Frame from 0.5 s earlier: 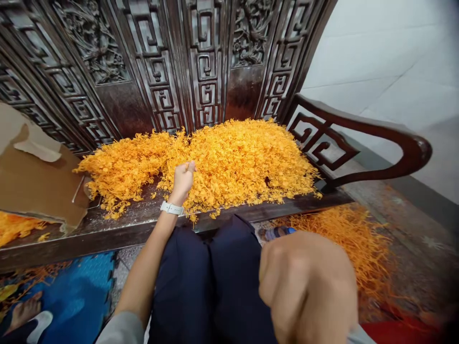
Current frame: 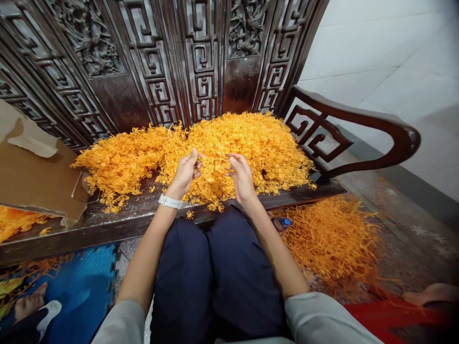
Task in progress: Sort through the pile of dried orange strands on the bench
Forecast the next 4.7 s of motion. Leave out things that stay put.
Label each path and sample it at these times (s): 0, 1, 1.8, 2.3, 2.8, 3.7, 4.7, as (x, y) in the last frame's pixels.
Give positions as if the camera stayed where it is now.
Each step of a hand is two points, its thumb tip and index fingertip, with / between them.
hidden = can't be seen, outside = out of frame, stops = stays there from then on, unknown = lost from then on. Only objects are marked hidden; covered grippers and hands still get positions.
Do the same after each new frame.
orange branching sprig: (204, 162) (191, 158) (212, 179) (217, 183) (207, 170) (214, 172) (211, 178)
left hand: (197, 145)/(201, 160) (200, 158)/(196, 159) (221, 185)/(216, 164) (224, 178)/(217, 181) (214, 163)/(209, 168) (214, 170)/(209, 164) (210, 168)/(203, 165)
right hand: (231, 159)/(229, 158) (362, 240)/(323, 238) (212, 178)/(215, 178) (234, 151)/(233, 160) (307, 185)/(276, 195) (224, 151)/(225, 166) (218, 149)/(225, 171)

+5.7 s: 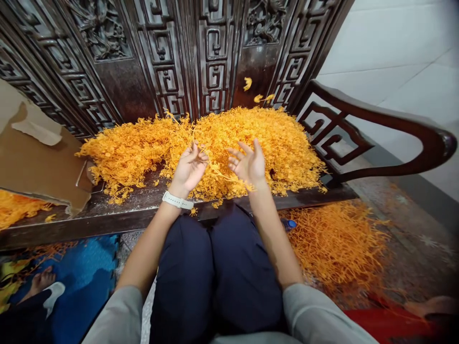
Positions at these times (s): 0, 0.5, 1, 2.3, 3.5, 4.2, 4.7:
orange branching sprig: (202, 156) (213, 164) (179, 155) hidden hidden hidden hidden
small orange floret cluster: hidden hidden hidden (266, 216) (236, 204) hidden hidden
thin orange strand: hidden hidden hidden hidden hidden (182, 152) (176, 166)
left hand: (199, 145)/(196, 143) (201, 149)/(195, 147) (181, 153)/(174, 153) (168, 152)/(161, 153) (146, 148)/(144, 153) (182, 141)/(178, 144) (180, 168)/(180, 164)
right hand: (256, 133)/(236, 139) (230, 149)/(231, 163) (365, 287)/(321, 262) (260, 201)/(259, 206) (235, 178)/(237, 201) (209, 178)/(208, 175) (386, 199)/(377, 194)

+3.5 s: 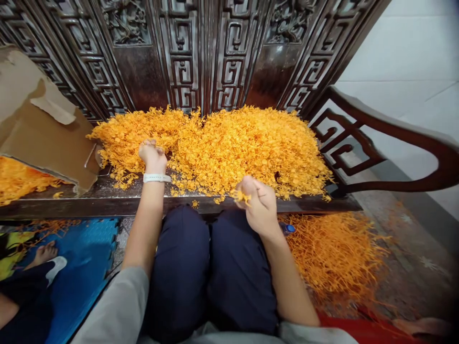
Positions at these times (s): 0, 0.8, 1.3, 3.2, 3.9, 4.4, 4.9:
thin orange strand: hidden (191, 143) (184, 157) hidden hidden hidden hidden
tuft of orange strands: hidden hidden hidden hidden (198, 93) (198, 147) (356, 177)
left hand: (156, 136)/(153, 140) (193, 132)/(189, 134) (187, 159)/(188, 155) (155, 158)/(144, 136) (157, 152)/(132, 131) (156, 142)/(142, 127) unknown
right hand: (244, 170)/(243, 194) (217, 170)/(215, 167) (392, 210)/(384, 205) unknown

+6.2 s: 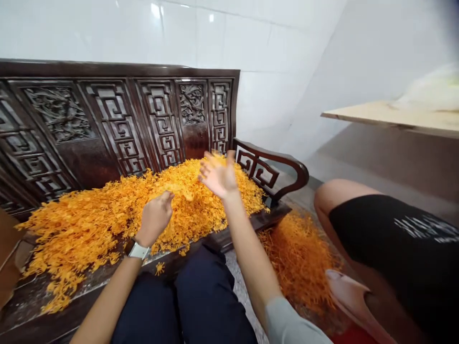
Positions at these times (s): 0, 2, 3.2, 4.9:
long orange stem with florets: (174, 195) (167, 214) (156, 208) (143, 196)
left hand: (169, 202)/(172, 203) (170, 197)/(173, 200) (161, 195)/(161, 197) (151, 192)/(157, 207)
right hand: (220, 155)/(205, 167) (201, 188)/(197, 188) (199, 182)/(202, 199) (206, 173)/(198, 181)

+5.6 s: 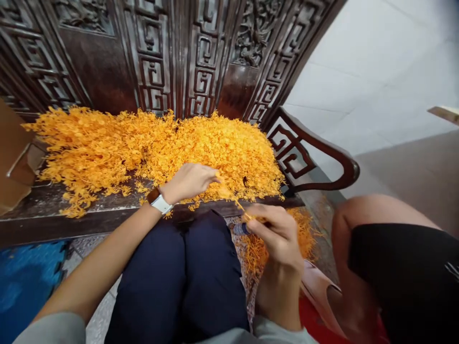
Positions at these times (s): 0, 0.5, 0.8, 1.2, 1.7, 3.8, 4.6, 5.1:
long orange stem with florets: (224, 185) (210, 167) (203, 165) (215, 171) (206, 142) (181, 169) (195, 138) (212, 151)
left hand: (218, 180)/(214, 181) (205, 166)/(195, 172) (204, 169)/(193, 168) (206, 171)/(204, 170) (206, 141)/(194, 142) (185, 151)/(180, 166) (206, 135)/(204, 134) (222, 148)/(226, 147)

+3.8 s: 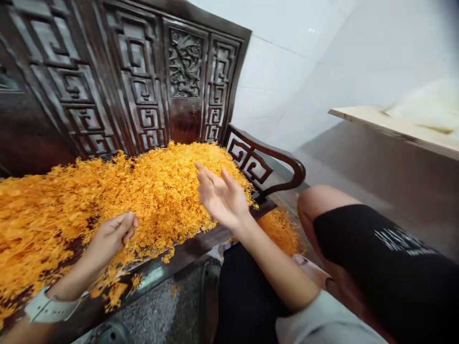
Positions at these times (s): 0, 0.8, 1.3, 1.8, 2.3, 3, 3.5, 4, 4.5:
long orange stem with florets: (135, 232) (140, 200) (161, 211) (165, 220) (138, 197) (154, 216) (92, 199) (129, 213) (135, 227)
left hand: (135, 210)/(135, 227) (151, 193)/(151, 190) (172, 205)/(177, 200) (169, 206)/(169, 210) (145, 188)/(148, 185) (156, 196)/(151, 200) (103, 196)/(94, 203) (127, 196)/(130, 203) (135, 209)/(137, 213)

